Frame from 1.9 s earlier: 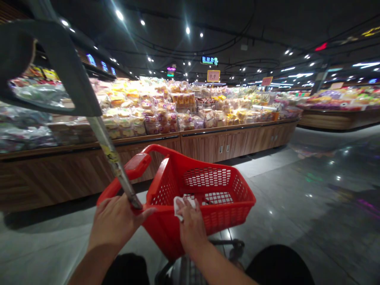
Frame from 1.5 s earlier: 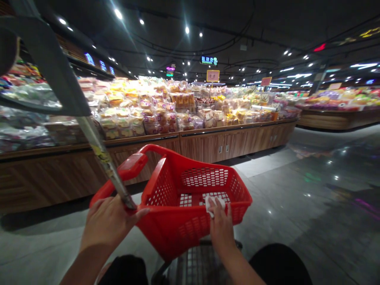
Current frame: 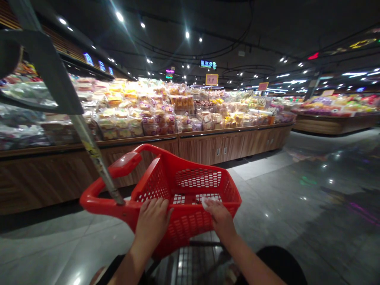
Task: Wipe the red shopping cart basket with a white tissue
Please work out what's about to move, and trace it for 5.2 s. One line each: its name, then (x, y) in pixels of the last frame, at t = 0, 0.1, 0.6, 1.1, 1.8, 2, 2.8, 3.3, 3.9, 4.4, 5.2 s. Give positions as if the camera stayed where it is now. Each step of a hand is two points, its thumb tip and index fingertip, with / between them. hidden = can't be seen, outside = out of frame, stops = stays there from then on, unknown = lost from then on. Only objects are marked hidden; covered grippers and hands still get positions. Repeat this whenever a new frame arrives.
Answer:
red shopping cart: (175, 194) (175, 193) (173, 194) (170, 193) (165, 193) (165, 194) (155, 194) (153, 196) (152, 197) (153, 197) (157, 206)
white tissue: (206, 203) (216, 202) (211, 204) (226, 203) (227, 203) (224, 203) (215, 210) (217, 210) (218, 201) (217, 200) (221, 193)
left hand: (170, 207)/(169, 205) (168, 207)/(167, 206) (167, 207)/(166, 206) (162, 206)/(161, 205) (156, 206)/(156, 204) (156, 206)/(155, 204) (204, 211)/(199, 212) (201, 219)/(196, 217) (201, 223)/(195, 221) (200, 225)/(193, 225) (197, 244)/(188, 241)
right hand: (213, 213)/(201, 205) (224, 211)/(214, 204) (203, 213)/(195, 202) (226, 210)/(220, 201) (230, 210)/(226, 203) (223, 208)/(218, 203) (217, 219)/(210, 214) (217, 205)/(221, 209) (218, 196)/(220, 202) (217, 196)/(218, 201) (220, 189)/(221, 194)

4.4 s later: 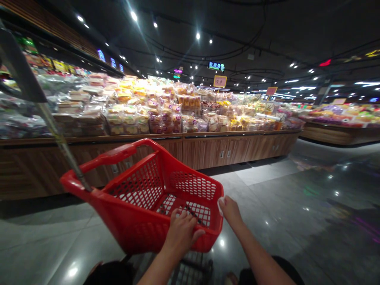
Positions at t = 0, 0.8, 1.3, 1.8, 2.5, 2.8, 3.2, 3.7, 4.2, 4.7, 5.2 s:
red shopping cart: (157, 196) (160, 205) (161, 205) (161, 206) (160, 205) (163, 202) (164, 200) (165, 199) (165, 198) (166, 201) (166, 206)
white tissue: (221, 204) (225, 198) (220, 213) (219, 203) (212, 208) (222, 213) (212, 205) (208, 200) (206, 200) (204, 202) (203, 218)
left hand: (203, 230)/(196, 229) (200, 249)/(190, 245) (189, 257)/(176, 250) (183, 236)/(178, 239) (193, 256)/(198, 257) (196, 250)/(198, 253) (190, 255)/(196, 254) (186, 258)/(193, 256) (188, 255)/(191, 257) (180, 262)/(183, 266) (202, 246)/(197, 244)
right hand: (221, 201)/(222, 206) (224, 194)/(225, 199) (219, 208)/(222, 215) (219, 199)/(221, 201) (212, 202)/(215, 204) (221, 207)/(224, 212) (212, 202)/(215, 203) (207, 198)/(210, 198) (206, 198)/(208, 198) (204, 199)/(207, 199) (206, 214)/(210, 216)

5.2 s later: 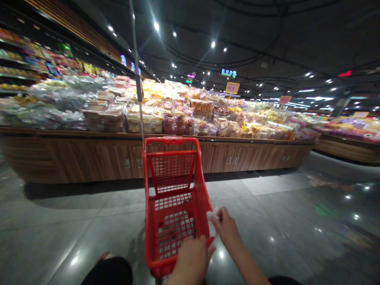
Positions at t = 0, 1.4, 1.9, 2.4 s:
white tissue: (211, 221) (204, 197) (210, 216) (209, 224)
right hand: (214, 217)/(218, 220) (206, 194)/(207, 198) (211, 208)/(213, 214) (211, 214)/(213, 220)

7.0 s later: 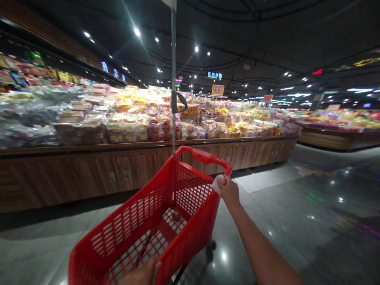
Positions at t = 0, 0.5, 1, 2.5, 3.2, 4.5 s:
red shopping cart: hidden hidden (159, 218) (149, 221) (148, 223) (143, 219)
white tissue: (217, 184) (210, 193) (231, 183) (218, 186) (202, 199) (212, 209)
right hand: (219, 178)/(222, 183) (213, 185)/(217, 190) (232, 179)/(233, 180) (217, 182)/(217, 187) (202, 195)/(199, 201) (214, 209)/(212, 213)

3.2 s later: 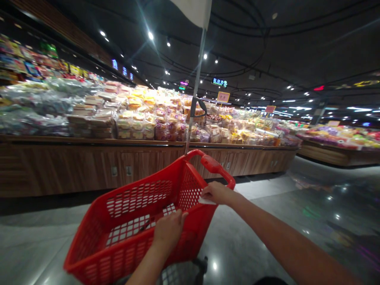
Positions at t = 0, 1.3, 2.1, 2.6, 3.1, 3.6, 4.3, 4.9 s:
red shopping cart: (153, 218) (149, 213) (147, 214) (148, 209) (150, 213) (147, 214) stops
white tissue: (207, 199) (215, 210) (232, 200) (221, 209) (218, 212) (213, 194) (223, 190) (225, 191)
left hand: (184, 213)/(179, 219) (175, 216)/(171, 222) (165, 222)/(160, 226) (190, 214)/(180, 217) (190, 219)/(178, 223) (194, 218)/(181, 223) (193, 218)/(181, 223) (187, 221)/(176, 227)
right hand: (206, 195)/(203, 201) (217, 209)/(215, 213) (235, 196)/(234, 197) (227, 205)/(225, 206) (217, 201)/(217, 201) (213, 192)/(212, 191) (221, 184)/(225, 191) (223, 181)/(216, 189)

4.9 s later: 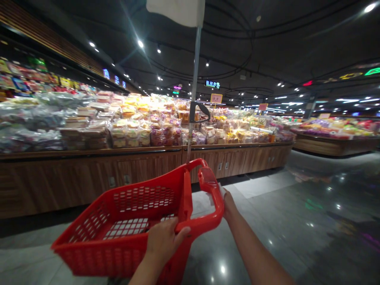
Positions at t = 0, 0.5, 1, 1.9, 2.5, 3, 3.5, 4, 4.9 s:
red shopping cart: (145, 220) (145, 220) (143, 221) (145, 219) (146, 217) (148, 215) (150, 210) stops
white tissue: (223, 191) (213, 196) (209, 191) (203, 182) (202, 197) (201, 184) (193, 181) (186, 188) (174, 198)
left hand: (187, 224)/(176, 231) (182, 232)/(172, 236) (182, 235)/(169, 242) (173, 239)/(163, 240) (189, 230)/(186, 224) (194, 228)/(186, 222) (179, 234)/(174, 227) (177, 237)/(172, 231) (176, 234)/(172, 230)
right hand: (219, 181)/(214, 190) (212, 196)/(213, 199) unknown

